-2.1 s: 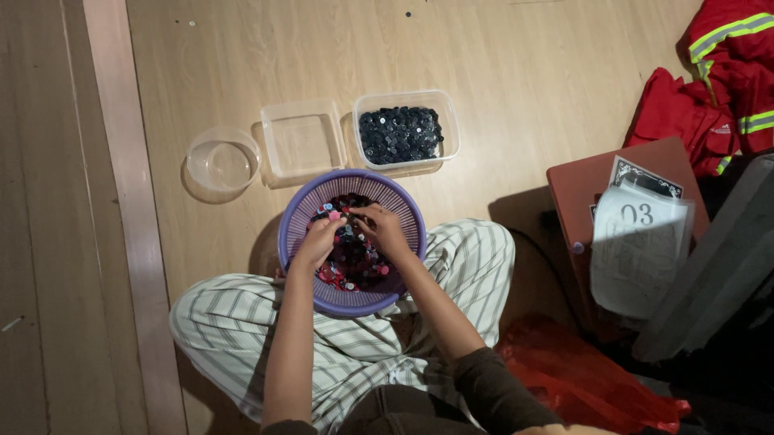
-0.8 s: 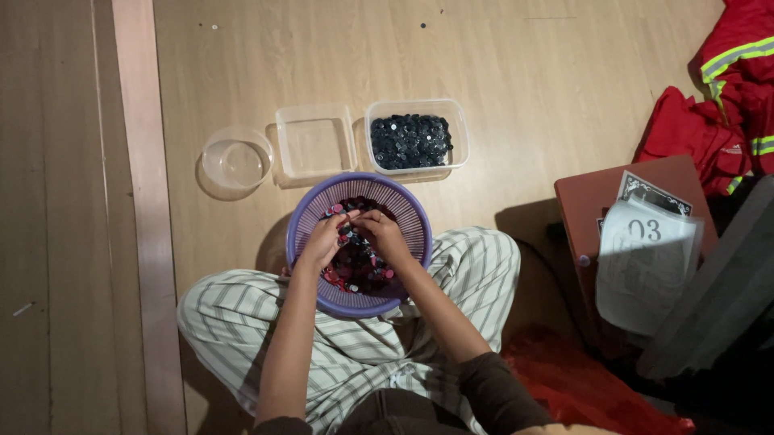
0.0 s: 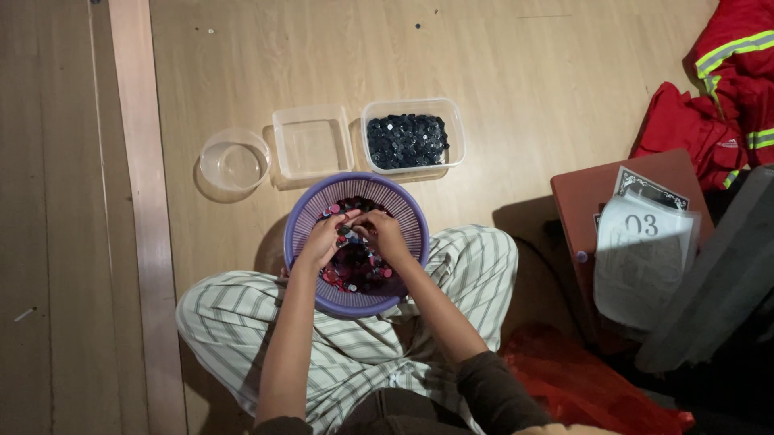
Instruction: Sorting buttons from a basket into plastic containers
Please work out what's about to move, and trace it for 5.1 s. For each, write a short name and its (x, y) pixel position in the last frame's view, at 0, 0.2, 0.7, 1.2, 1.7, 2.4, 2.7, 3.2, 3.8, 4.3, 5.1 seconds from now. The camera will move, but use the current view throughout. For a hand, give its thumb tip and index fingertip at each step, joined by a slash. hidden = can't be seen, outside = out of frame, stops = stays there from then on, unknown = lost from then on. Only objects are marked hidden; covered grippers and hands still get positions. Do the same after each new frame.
dark button: hidden (360, 224) (377, 208) hidden hidden hidden hidden hidden hidden hidden hidden
left hand: (348, 212)/(358, 214) (346, 212)/(359, 209) (344, 216)/(361, 211) (340, 216)/(358, 209) (335, 214)/(354, 209) (350, 221)/(354, 228) (349, 224)/(359, 198) (354, 226)/(360, 226) stops
right hand: (352, 227)/(355, 222) (356, 224)/(358, 217) (373, 210)/(374, 202) (386, 167)/(390, 155) (346, 238)/(343, 223) (358, 238)/(356, 224) (366, 234)/(360, 227) (372, 231)/(367, 224) (373, 226)/(369, 221) (375, 225)/(373, 222) (394, 202)/(396, 188)

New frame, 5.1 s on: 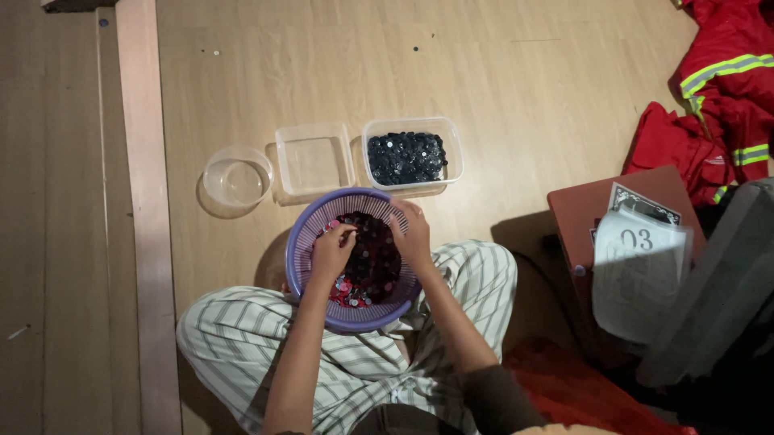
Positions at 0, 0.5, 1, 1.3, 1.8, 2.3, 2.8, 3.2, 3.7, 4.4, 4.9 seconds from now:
left hand: (354, 234)/(356, 229) (353, 232)/(352, 229) (399, 177)/(389, 154) (357, 222)/(360, 218) (362, 320)/(356, 301) (355, 244)/(358, 235) (362, 247)/(357, 225) (360, 245)/(357, 223) (350, 230)/(349, 220) (355, 238)/(351, 226) (364, 244)/(352, 236)
right hand: (390, 215)/(392, 201) (383, 288)/(369, 267) (370, 305)/(369, 285) (368, 302)/(366, 287) (364, 285)/(365, 279) (379, 223)/(369, 229) (381, 234)/(374, 222) (380, 241)/(375, 218) (377, 238)/(374, 215) (365, 244)/(364, 225) (360, 251)/(359, 238)

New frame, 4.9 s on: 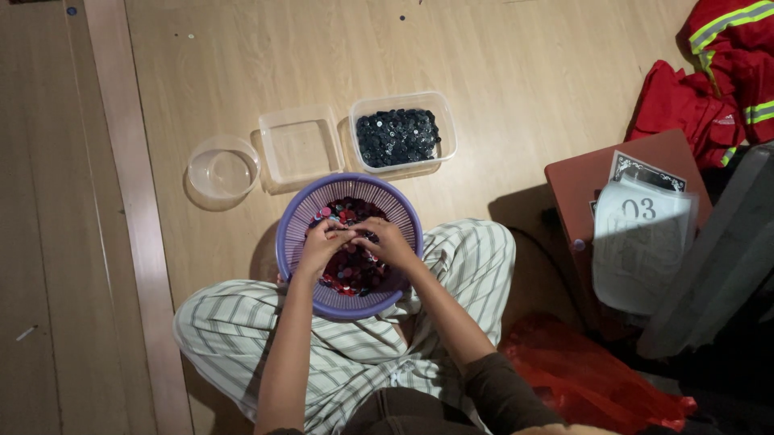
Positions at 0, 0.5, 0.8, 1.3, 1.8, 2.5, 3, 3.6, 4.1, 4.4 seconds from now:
left hand: (355, 233)/(344, 225) (352, 232)/(348, 222) (353, 237)/(350, 224) (354, 233)/(353, 223) (359, 281)/(350, 247) (347, 260)/(337, 224) (350, 272)/(353, 263) (343, 231)/(338, 217) (348, 232)/(344, 220) (347, 231)/(345, 219)
right hand: (352, 241)/(350, 228) (356, 233)/(351, 220) (354, 237)/(352, 229) (360, 233)/(360, 227) (393, 168)/(395, 156) (361, 288)/(353, 262) (357, 273)/(353, 257) (370, 226)/(355, 208) (355, 230)/(352, 210) (354, 229)/(354, 211)

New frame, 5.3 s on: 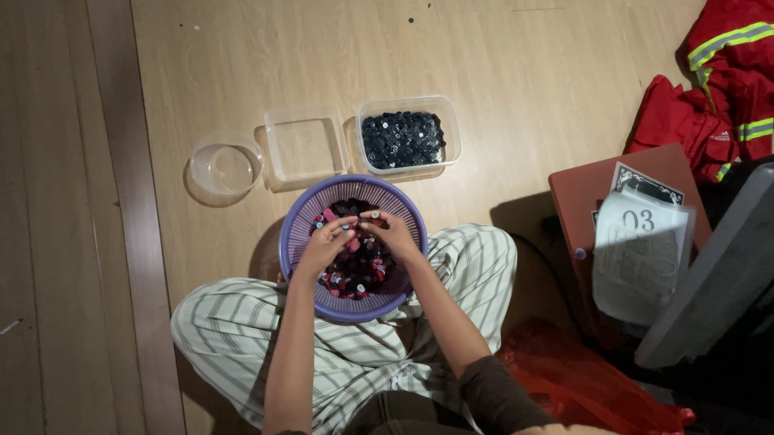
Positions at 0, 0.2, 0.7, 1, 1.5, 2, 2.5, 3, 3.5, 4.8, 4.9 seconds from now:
dark button: hidden hidden hidden hidden hidden (355, 228) (360, 227) (364, 223) (403, 157) hidden hidden
left hand: (352, 234)/(356, 217) (349, 235)/(354, 214) (342, 226)/(351, 218) (337, 222)/(347, 215) (352, 226)/(346, 218) (350, 228)/(347, 223) (356, 230)/(357, 222) (357, 285)/(350, 271) (367, 245)/(369, 241) (348, 231)/(355, 213) (347, 228)/(350, 216)
right hand: (358, 226)/(359, 213) (361, 224)/(362, 213) (360, 224)/(360, 217) (359, 228)/(359, 221) (355, 233)/(353, 225) (357, 233)/(355, 221) (361, 231)/(360, 224) (362, 222)/(368, 218) (398, 166)/(405, 152) (366, 224)/(359, 218) (367, 224)/(360, 217)

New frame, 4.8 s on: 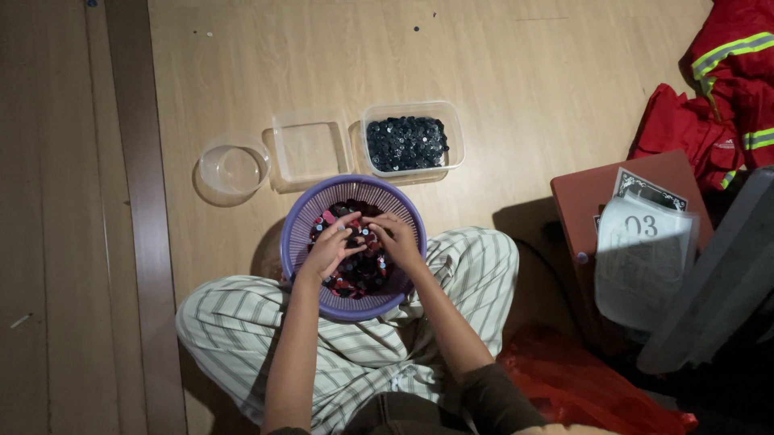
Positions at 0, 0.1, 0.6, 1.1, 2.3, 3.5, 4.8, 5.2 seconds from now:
left hand: (351, 232)/(359, 214) (351, 229)/(354, 217) (364, 231)/(365, 224) (366, 236)/(362, 226) (370, 274)/(366, 269) (332, 235)/(330, 231) (352, 237)/(354, 227) (349, 234)/(351, 225)
right hand: (369, 225)/(363, 218) (370, 224)/(364, 217) (372, 226)/(367, 220) (366, 234)/(362, 224) (347, 232)/(343, 213) (362, 289)/(353, 280) (360, 235)/(361, 229) (362, 227)/(360, 224)

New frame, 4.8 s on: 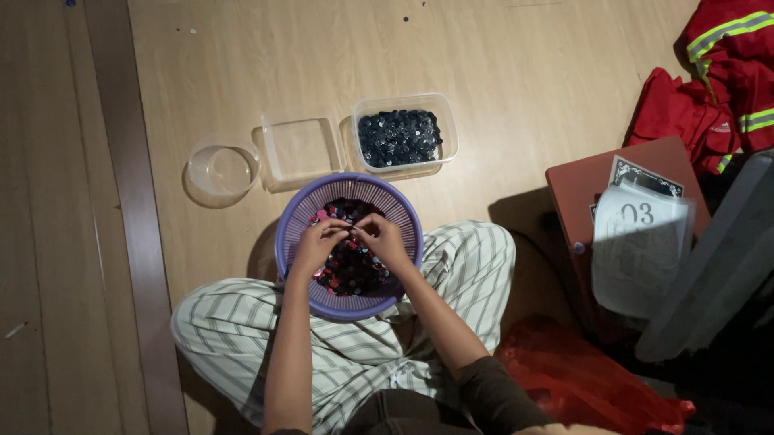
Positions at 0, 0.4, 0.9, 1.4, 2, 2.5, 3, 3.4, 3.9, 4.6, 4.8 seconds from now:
dark button: (351, 227) (351, 223) (348, 223) (350, 226) (403, 146) hidden hidden hidden hidden hidden hidden
left hand: (347, 233)/(349, 222) (344, 229)/(346, 220) (342, 226)/(341, 219) (348, 229)/(350, 220) (334, 231)/(335, 226) (327, 266)/(327, 263) (330, 259)/(335, 255) (338, 240)/(343, 233) (348, 234)/(344, 227) (343, 236)/(342, 222) (346, 233)/(339, 218)
right hand: (356, 230)/(356, 224) (357, 222)/(355, 219) (355, 226)/(354, 219) (352, 229)/(352, 221) (398, 154)/(403, 141) (342, 259)/(341, 262) (348, 263)/(356, 263) (347, 241)/(346, 241) (349, 232)/(344, 222) (350, 233)/(349, 225) (359, 221)/(356, 217)

